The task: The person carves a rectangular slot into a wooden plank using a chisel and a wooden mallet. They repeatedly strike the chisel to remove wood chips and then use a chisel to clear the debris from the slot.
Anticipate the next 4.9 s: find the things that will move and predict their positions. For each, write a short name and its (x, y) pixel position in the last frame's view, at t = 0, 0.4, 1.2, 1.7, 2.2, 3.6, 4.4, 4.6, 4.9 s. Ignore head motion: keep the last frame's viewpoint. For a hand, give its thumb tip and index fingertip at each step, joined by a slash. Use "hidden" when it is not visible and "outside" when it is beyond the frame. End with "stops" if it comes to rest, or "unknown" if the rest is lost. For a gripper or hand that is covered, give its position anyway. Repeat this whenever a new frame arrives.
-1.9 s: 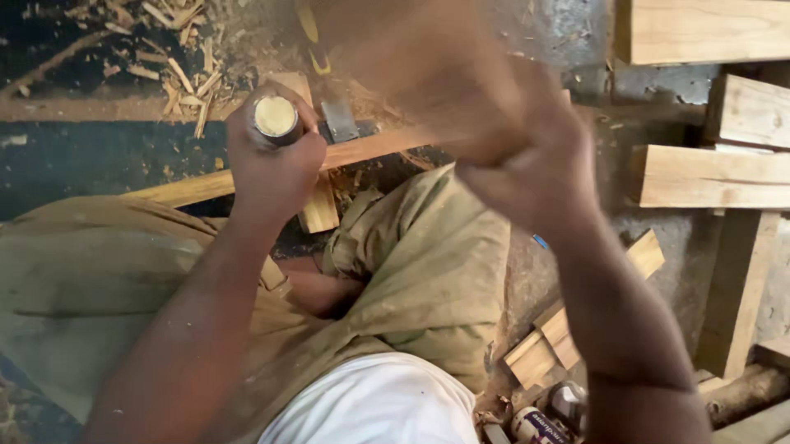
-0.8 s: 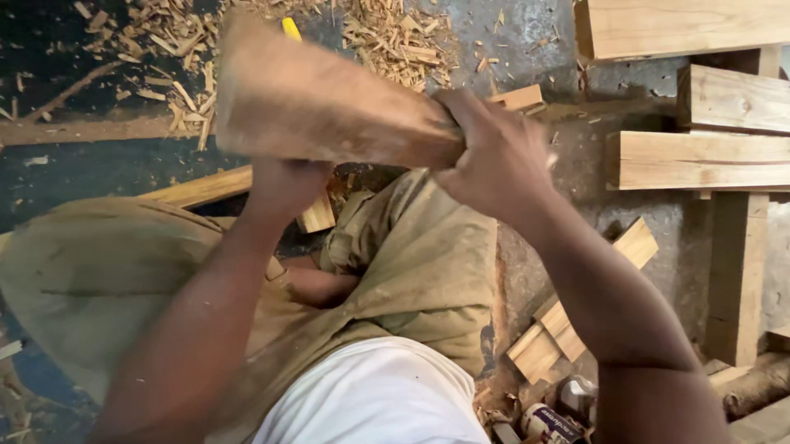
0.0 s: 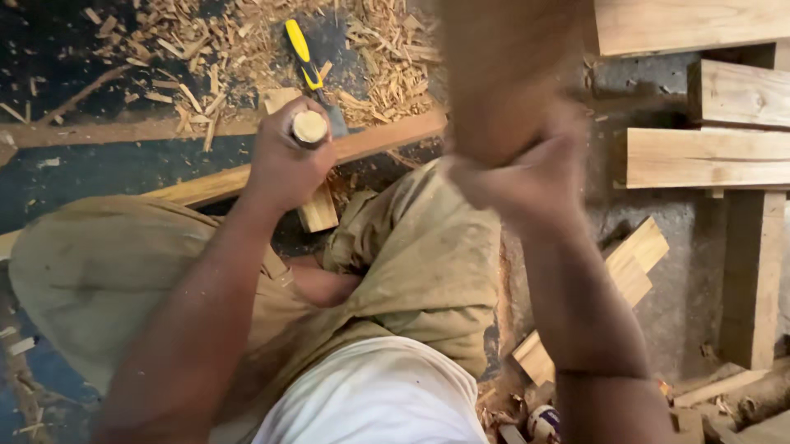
wooden mallet: (509, 80) (366, 93) (622, 82) (604, 74) (555, 71) (415, 41) (420, 45) (437, 43) (535, 35)
wooden-handled chisel with metal ring: (307, 130) (314, 130) (305, 131) (308, 134) (308, 132) (202, 128) (256, 134) (260, 131) (287, 138)
left hand: (331, 141)/(326, 133) (327, 148)/(326, 136) (332, 149)/(325, 138) (329, 148)/(325, 138) (331, 150)/(327, 139) (241, 126)/(228, 110) (284, 136)/(270, 121) (293, 139)/(280, 124) (317, 148)/(310, 135)
right hand: (461, 156)/(466, 115) (442, 155)/(448, 97) (455, 155)/(481, 97) (455, 162)/(485, 105) (430, 180)/(459, 137) (397, 123)/(397, 110) (399, 122)/(403, 108) (405, 122)/(413, 99) (425, 126)/(434, 59)

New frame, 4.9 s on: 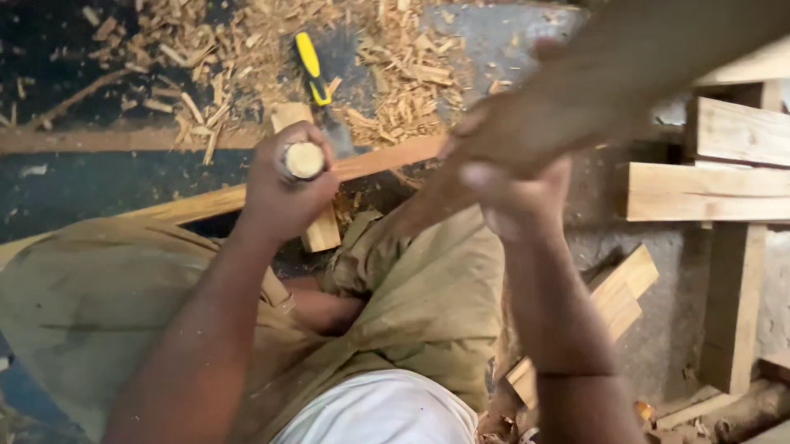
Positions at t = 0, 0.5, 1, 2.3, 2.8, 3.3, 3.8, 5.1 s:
wooden mallet: (592, 92) (367, 147) (375, 156) (476, 206) (449, 232) (462, 228) (461, 228) (454, 218)
wooden-handled chisel with metal ring: (302, 162) hidden hidden (287, 140) (226, 136) (228, 158) (272, 156) (256, 184)
left hand: (333, 173)/(328, 161) (335, 178)/(329, 169) (336, 171)/(332, 151) (299, 153)/(298, 144) (271, 131)/(257, 123) (269, 159)/(256, 144) (272, 151)/(273, 129) (319, 182)/(319, 187)
right hand: (462, 171)/(476, 100) (430, 189)/(440, 144) (425, 192)/(439, 123) (469, 270)/(485, 218) (453, 283)/(463, 236) (461, 273)/(464, 239) (459, 275)/(463, 238) (450, 267)/(458, 229)

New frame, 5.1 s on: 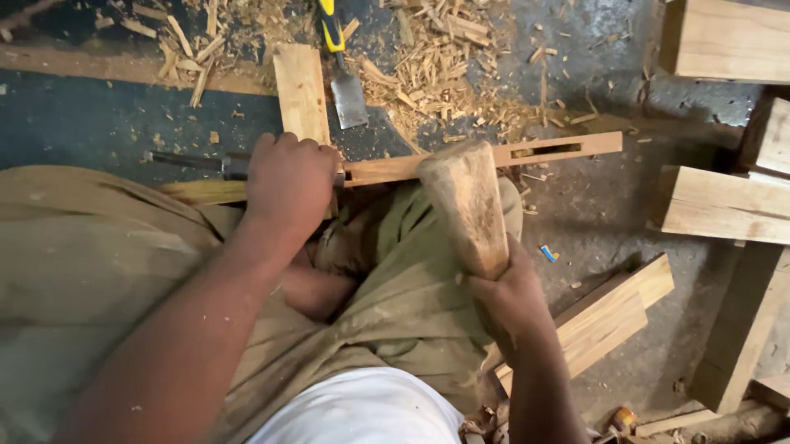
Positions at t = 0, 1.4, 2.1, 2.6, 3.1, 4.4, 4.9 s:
wooden mallet: (473, 222) (480, 221) (512, 206) (526, 156) (685, 188) (653, 225) (722, 229)
wooden-handled chisel with metal ring: (244, 165) (259, 175) (310, 187) (324, 156) (335, 161) (340, 166) (348, 157)
left hand: (320, 168)/(320, 173) (314, 186)/(303, 177) (346, 202)/(341, 192) (359, 178)/(348, 172) (371, 183)/(366, 177) (369, 188)/(368, 168) (371, 181)/(368, 174)
right hand: (462, 278)/(476, 234) (470, 277)/(480, 239) (482, 276)/(495, 233) (513, 249)/(610, 172) (500, 242)/(549, 174) (530, 297)/(594, 218) (573, 289)/(632, 225)

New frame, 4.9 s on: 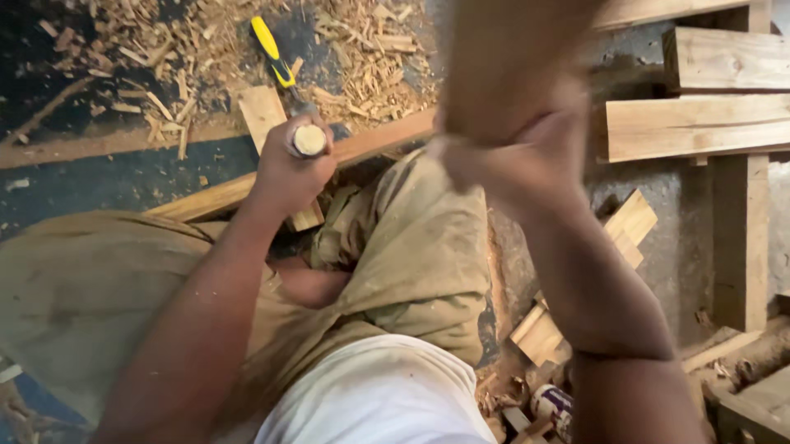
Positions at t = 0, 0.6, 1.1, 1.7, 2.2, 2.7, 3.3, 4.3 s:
wooden mallet: (512, 68) (576, 76) (554, 87) (409, 65) (418, 51) (407, 37) (403, 55) (341, 65)
wooden-handled chisel with metal ring: (307, 141) (301, 140) (304, 144) (358, 136) (330, 145) (320, 133) (229, 178) (283, 141)
left hand: (331, 157)/(326, 150) (326, 156)/(320, 147) (327, 160)/(321, 150) (356, 144)/(362, 126) (371, 130)/(366, 122) (376, 96)/(368, 93) (265, 171)/(249, 160) (318, 139)/(318, 127)
right hand: (448, 145)/(465, 87) (428, 137)/(440, 87) (416, 156)/(436, 81) (398, 76)/(398, 73) (399, 80)/(399, 70) (397, 84)/(396, 76) (395, 82)/(391, 75) (430, 75)/(418, 11)

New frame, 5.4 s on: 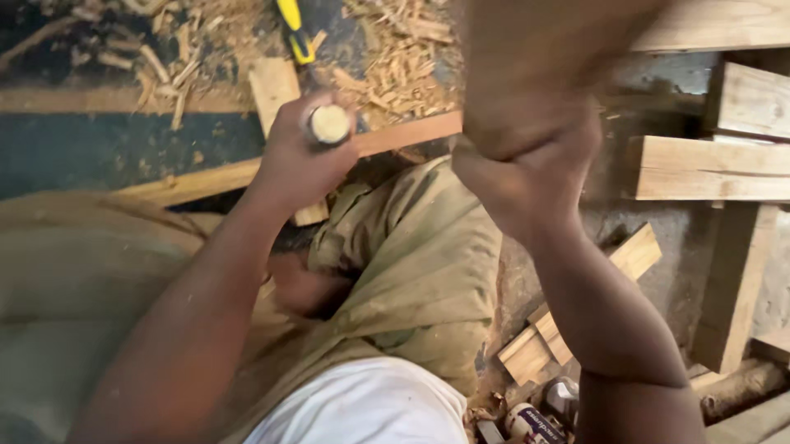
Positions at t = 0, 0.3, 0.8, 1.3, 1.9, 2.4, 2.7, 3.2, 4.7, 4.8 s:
wooden mallet: (537, 68) (429, 69) (397, 126) (493, 189) (494, 176) (488, 172) (488, 172) (488, 172) (443, 158) (587, 156)
wooden-handled chisel with metal ring: (327, 127) (323, 137) (349, 136) (373, 135) (361, 135) (219, 174) (279, 193) (277, 188) (338, 182) (347, 177)
left hand: (359, 143)/(353, 128) (353, 152)/(349, 137) (345, 164)/(343, 139) (386, 142)/(388, 129) (411, 121)/(409, 115) (286, 180)/(271, 160) (322, 190)/(308, 176) (317, 188)/(303, 174) (368, 194)/(365, 163) (373, 196)/(370, 158)
right hand: (463, 135)/(502, 70) (469, 140)/(489, 83) (463, 152)/(482, 90) (480, 234)/(486, 197) (480, 229)/(484, 197) (475, 225)/(482, 194) (476, 224)/(482, 193) (476, 226)/(483, 192) (487, 210)/(518, 160) (478, 208)/(507, 173)

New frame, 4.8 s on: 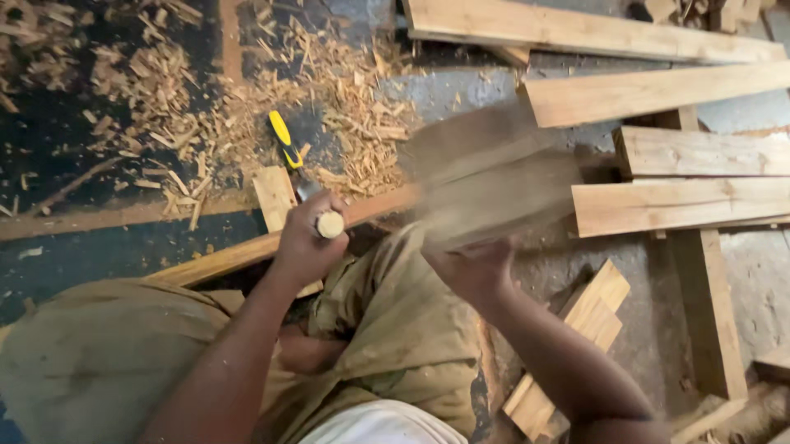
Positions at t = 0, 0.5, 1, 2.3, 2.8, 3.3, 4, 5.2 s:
wooden mallet: (488, 179) (381, 184) (381, 184) (513, 301) hidden hidden hidden (453, 236)
wooden-handled chisel with metal ring: (328, 226) (323, 220) (317, 214) (351, 197) (192, 148) (293, 155) hidden (282, 213)
left hand: (350, 238)/(344, 209) (336, 229)/(343, 205) (336, 223)/(331, 197) (395, 169)/(390, 165) (231, 165)/(199, 138) (330, 164)/(310, 169) (325, 216)/(322, 183) (314, 224)/(306, 216)
right hand: (424, 230)/(435, 199) (431, 214)/(436, 176) (412, 205)/(428, 165) (492, 319)/(505, 313) (456, 192)/(478, 171) (331, 110)/(334, 98) (200, 179)/(250, 188) (405, 139)/(398, 147)

